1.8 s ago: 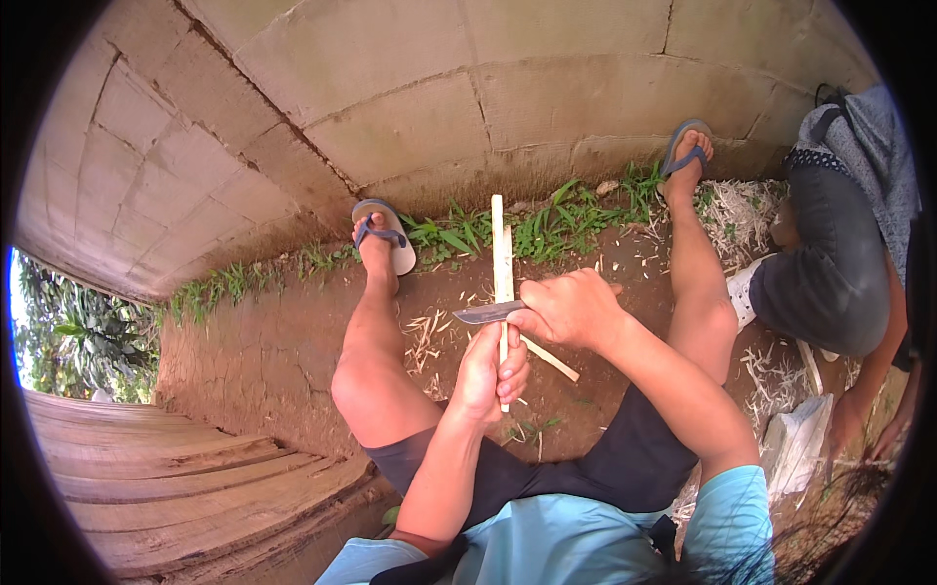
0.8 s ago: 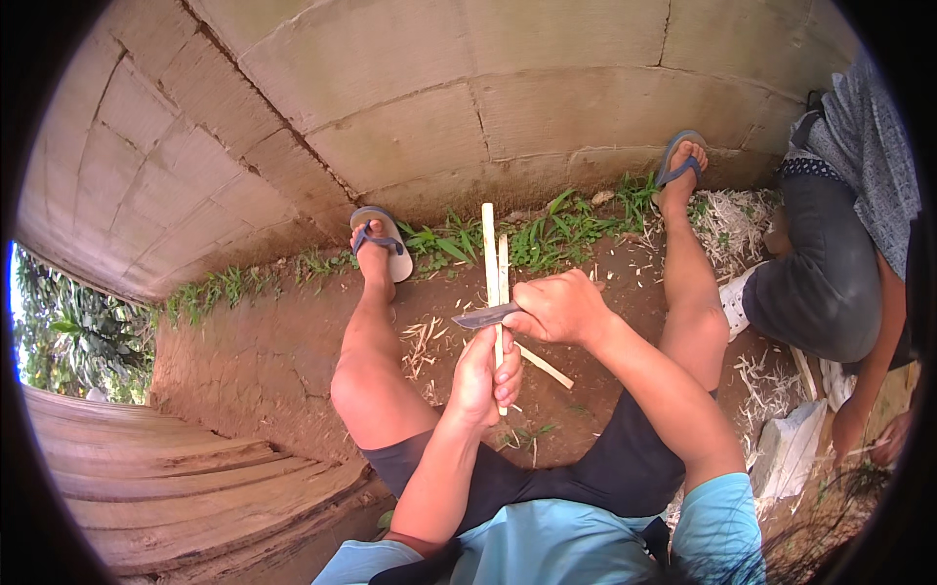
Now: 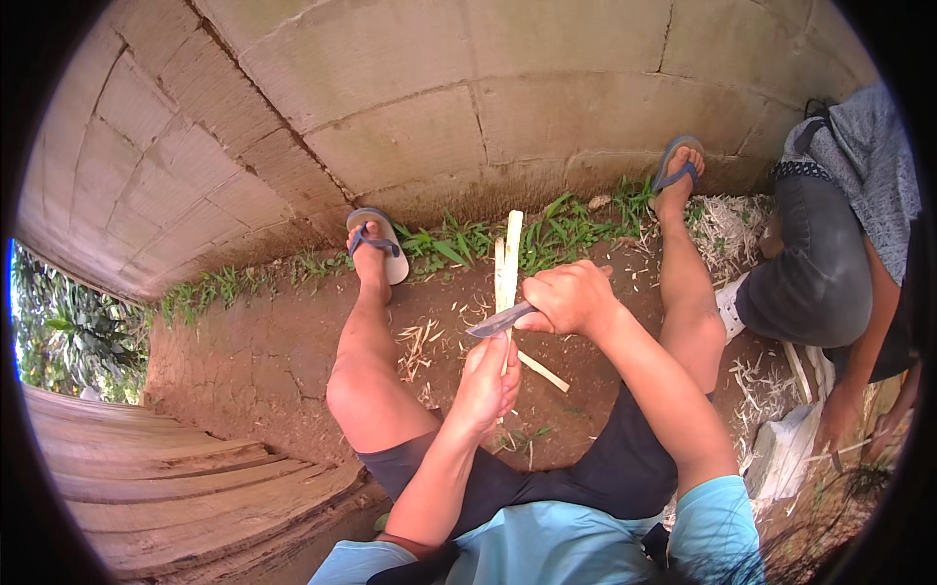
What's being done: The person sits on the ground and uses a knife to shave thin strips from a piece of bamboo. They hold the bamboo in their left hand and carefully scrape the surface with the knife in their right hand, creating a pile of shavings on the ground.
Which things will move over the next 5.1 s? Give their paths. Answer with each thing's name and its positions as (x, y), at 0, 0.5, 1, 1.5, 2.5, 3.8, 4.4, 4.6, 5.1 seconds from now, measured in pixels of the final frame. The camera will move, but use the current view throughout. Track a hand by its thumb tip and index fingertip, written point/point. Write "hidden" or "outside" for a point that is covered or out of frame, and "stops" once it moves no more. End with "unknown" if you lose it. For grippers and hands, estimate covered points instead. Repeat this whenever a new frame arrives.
pale bamboo strip: (507, 314) (540, 334) (488, 253) (490, 230) (516, 243) (516, 266) (510, 260) (524, 262) (511, 269)
knife with wooden handle: (533, 307) (613, 205) (571, 214) (553, 217) (539, 259) (552, 218) (541, 259) (575, 216) (538, 256)
left hand: (497, 327)/(512, 360) (528, 347)/(541, 381) (486, 270)/(515, 275) (507, 242)/(497, 245) (522, 275)/(528, 259) (524, 288)/(522, 311) (515, 284)/(510, 303) (524, 292)/(518, 307) (516, 290)/(503, 301)
right hand: (511, 327)/(544, 299) (601, 196)/(609, 219) (565, 217)/(577, 202) (552, 225)/(554, 202) (545, 273)/(550, 261) (554, 232)/(557, 225) (544, 264)/(551, 257) (573, 222)/(579, 221) (538, 262)/(545, 258)

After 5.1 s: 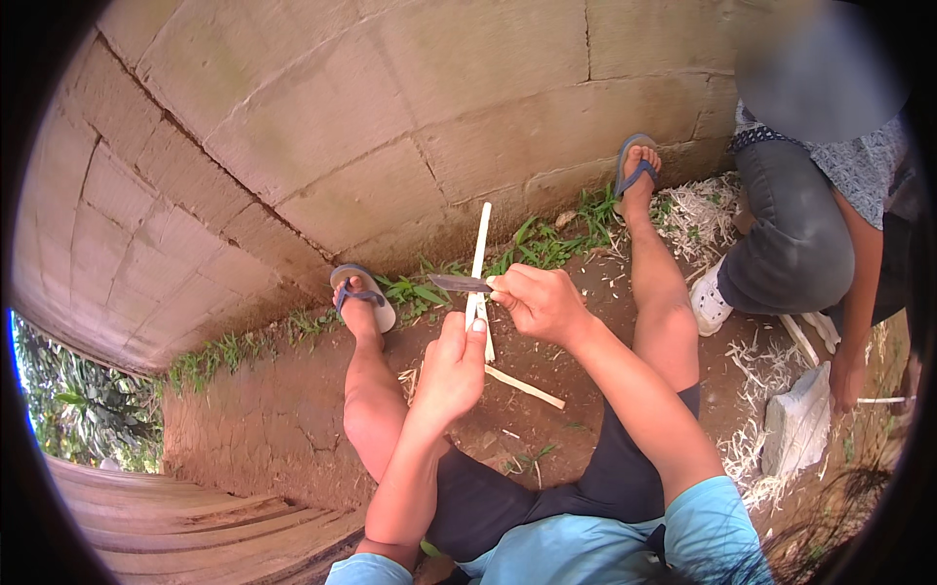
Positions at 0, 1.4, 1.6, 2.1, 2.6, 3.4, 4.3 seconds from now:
pale bamboo strip: (471, 304) (538, 286) (540, 283) (539, 284) (539, 285) (553, 287) (502, 299)
knife with wooden handle: (495, 288) (588, 267) (588, 267) (586, 270) (588, 266) (599, 265) (540, 256)
left hand: (478, 323)/(471, 335) outside outside outside outside (449, 436)/(470, 442) outside
right hand: (496, 294)/(503, 288) (590, 216)/(579, 240) (588, 216)/(580, 241) (586, 216)/(578, 242) (587, 215)/(579, 243) (597, 218)/(590, 243) (534, 204)/(531, 227)

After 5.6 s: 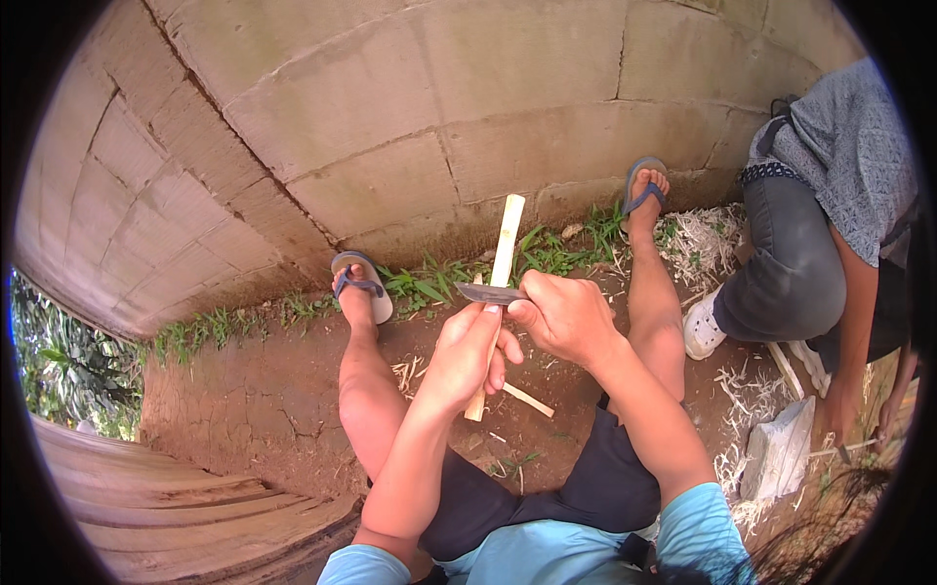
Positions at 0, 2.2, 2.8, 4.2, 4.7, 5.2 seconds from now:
pale bamboo strip: (495, 307) (489, 329) (486, 328) (477, 334) (485, 328) (496, 330)
knife with wooden handle: (524, 300) (513, 297) (515, 311) (503, 317) (543, 272) (518, 320)
left hand: (492, 301)/(514, 318) (473, 313)/(500, 318) (483, 324)/(500, 337) (482, 340)/(481, 337) (493, 333)/(490, 325) (504, 341)/(503, 332)
right hand: (508, 307)/(541, 303) (504, 302)/(518, 299) (497, 318)/(528, 310) (484, 325)/(515, 313) (537, 270)/(551, 285) (501, 329)/(527, 317)

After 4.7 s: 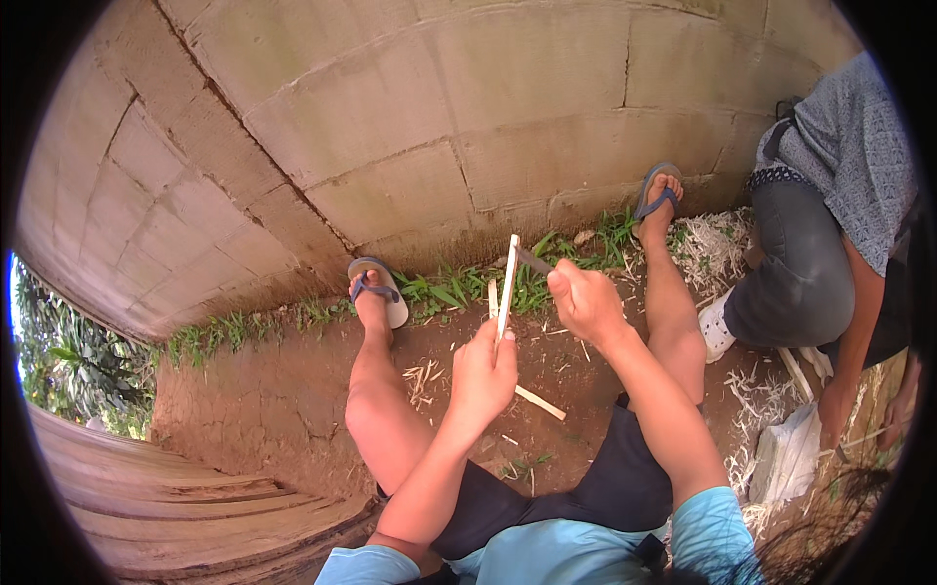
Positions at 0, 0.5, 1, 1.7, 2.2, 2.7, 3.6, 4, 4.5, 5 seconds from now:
pale bamboo strip: (501, 329) (512, 331) (491, 318) (497, 338) (515, 341) (484, 328) (427, 348) (475, 375) (474, 379) (523, 345)
knife with wooden handle: (556, 275) (532, 322) (508, 303) (533, 330) (536, 332) (542, 324) (553, 325) (571, 301) (566, 307) (608, 289)
left hand: (508, 334)/(506, 326) (519, 342)/(518, 334) (500, 326)/(501, 318) (505, 343)/(504, 329) (513, 349)/(527, 340) (481, 337)/(484, 323) (481, 351)/(459, 333) (514, 359)/(501, 351) (506, 361)/(490, 354) (473, 348)/(475, 329)
right hand: (551, 274)/(565, 288) (517, 330)/(541, 319) (499, 305)/(523, 298) (522, 333)/(532, 321) (520, 339)/(542, 339) (523, 329)/(532, 327) (524, 340)/(524, 339) (558, 296)/(563, 303) (545, 296)/(539, 310) (593, 273)/(592, 284)

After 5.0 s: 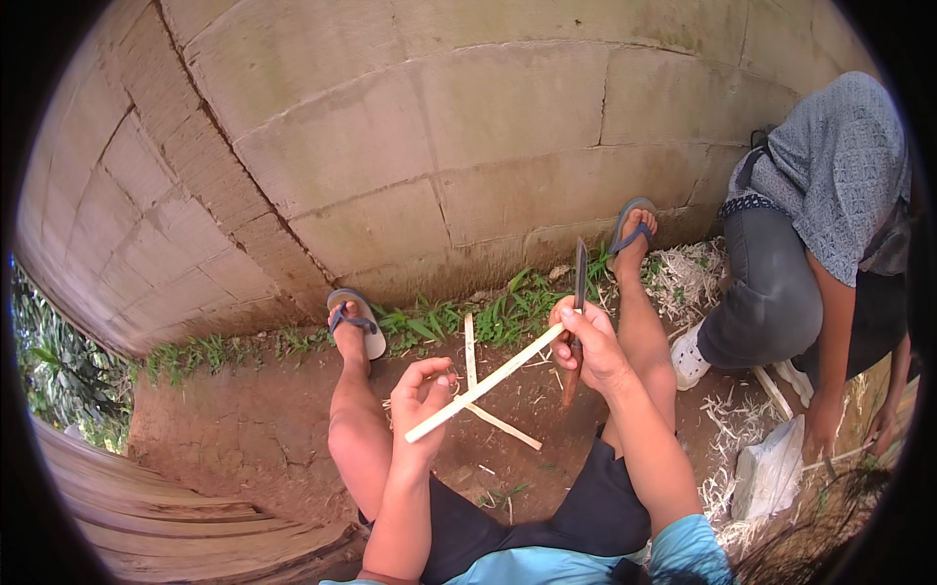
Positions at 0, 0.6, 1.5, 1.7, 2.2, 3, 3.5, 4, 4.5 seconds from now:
pale bamboo strip: (495, 379) (514, 394) (483, 376) (488, 376) (483, 376) (471, 380) (470, 393) (463, 397) (473, 401)
knife with wooden handle: (577, 325) (562, 325) (509, 382) (514, 378) (509, 371) (509, 362) (500, 361) (502, 360) (499, 381)
left hand: (447, 382)/(449, 363) (503, 407)/(516, 392) (480, 391)/(489, 393) (487, 392)/(492, 398) (480, 383)/(492, 389) (476, 381)/(477, 374) (482, 383)/(481, 384) (471, 386)/(469, 385) (482, 392)/(484, 384)
right hand: (562, 310)/(561, 320) (547, 315)/(530, 307) (485, 395)/(517, 380) (488, 394)/(520, 371) (482, 383)/(513, 371) (498, 368)/(505, 360) (494, 362)/(505, 364) (493, 362)/(496, 374) (487, 381)/(498, 392)

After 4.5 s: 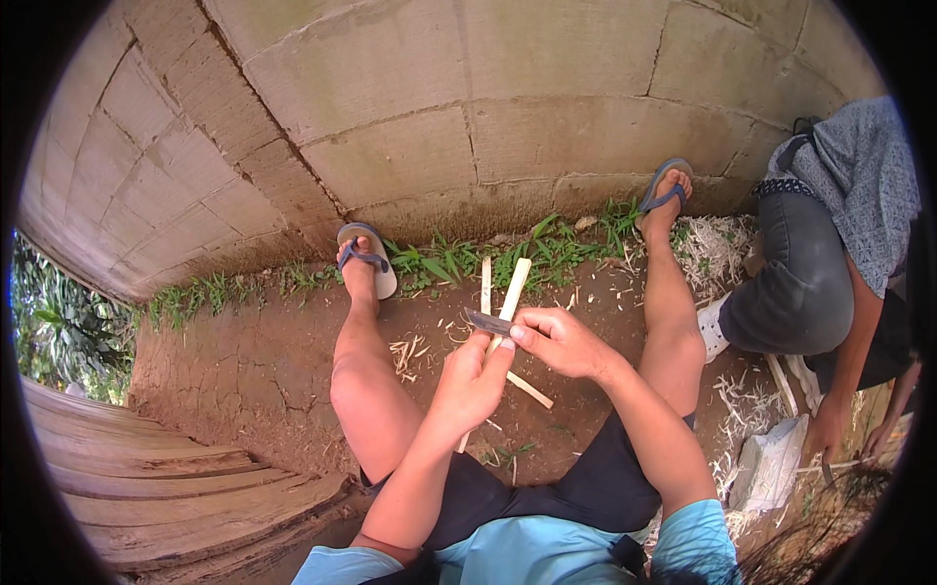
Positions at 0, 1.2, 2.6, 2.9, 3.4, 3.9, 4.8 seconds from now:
pale bamboo strip: (493, 352) (490, 345) (499, 346) (516, 344) (501, 342) (513, 358) (496, 345)
knife with wooden handle: (524, 332) (539, 321) (528, 313) (535, 328) (533, 295) (602, 222) (549, 311)
left hand: (505, 343)/(506, 334) (499, 328)/(504, 326) (520, 341)/(523, 330) (526, 346)/(534, 331) (516, 342)/(520, 315) (531, 363)/(531, 334) (493, 336)/(523, 329)
right hand: (512, 331)/(521, 344) (535, 332)/(544, 313) (527, 319)/(524, 303) (534, 336)/(532, 323) (529, 304)/(530, 295) (596, 224)/(597, 221) (546, 321)/(546, 308)

